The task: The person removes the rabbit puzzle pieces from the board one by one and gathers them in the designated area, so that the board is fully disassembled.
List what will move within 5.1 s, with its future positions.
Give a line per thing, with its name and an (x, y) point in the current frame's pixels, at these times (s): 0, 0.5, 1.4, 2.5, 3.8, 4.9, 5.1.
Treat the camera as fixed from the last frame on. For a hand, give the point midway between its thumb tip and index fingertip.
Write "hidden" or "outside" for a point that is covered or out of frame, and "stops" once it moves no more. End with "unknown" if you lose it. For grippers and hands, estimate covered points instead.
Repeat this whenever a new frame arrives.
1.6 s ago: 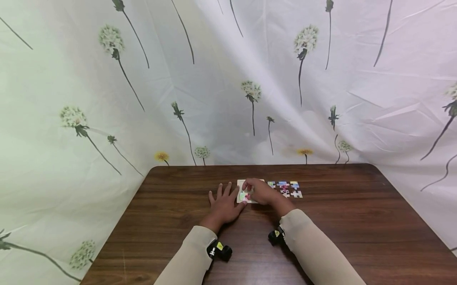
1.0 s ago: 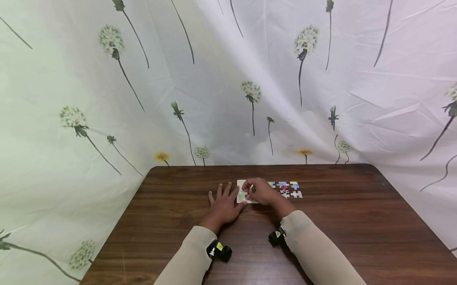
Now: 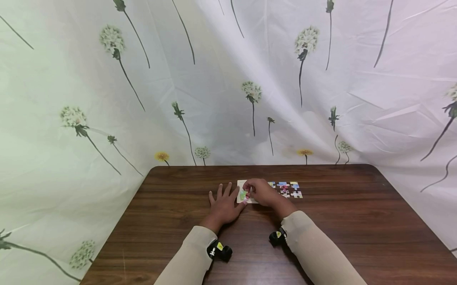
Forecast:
light green and white corner puzzle piece: (243, 196) (248, 194) (264, 195) (274, 203) stops
right hand: (237, 192) (240, 190) (256, 191) (266, 200) (266, 198) (251, 190) (248, 191)

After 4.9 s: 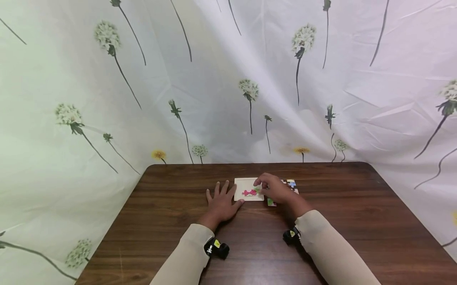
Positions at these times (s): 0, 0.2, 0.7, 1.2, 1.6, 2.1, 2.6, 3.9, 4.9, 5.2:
pink puzzle piece: (246, 192) (246, 192) (246, 192) (246, 192) (247, 193) (247, 193) (247, 194) (262, 193) (281, 198) (283, 200)
right hand: (248, 188) (245, 188) (241, 190) (242, 193) (242, 194) (242, 194) (241, 193) (257, 191) (275, 197) (276, 199)

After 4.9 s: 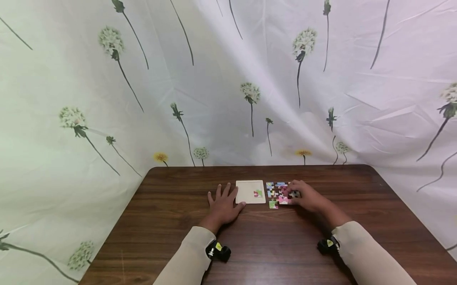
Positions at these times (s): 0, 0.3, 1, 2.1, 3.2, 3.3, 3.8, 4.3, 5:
right hand: (276, 199) (278, 201) (279, 203) (275, 200) (260, 196) (258, 195) (253, 193) stops

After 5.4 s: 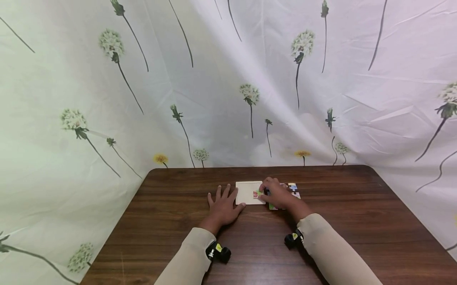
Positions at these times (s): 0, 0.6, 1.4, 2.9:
green and red corner puzzle piece: (257, 194) (258, 193) (273, 193) (297, 203)
right hand: (250, 195) (251, 193) (266, 193) (290, 202)

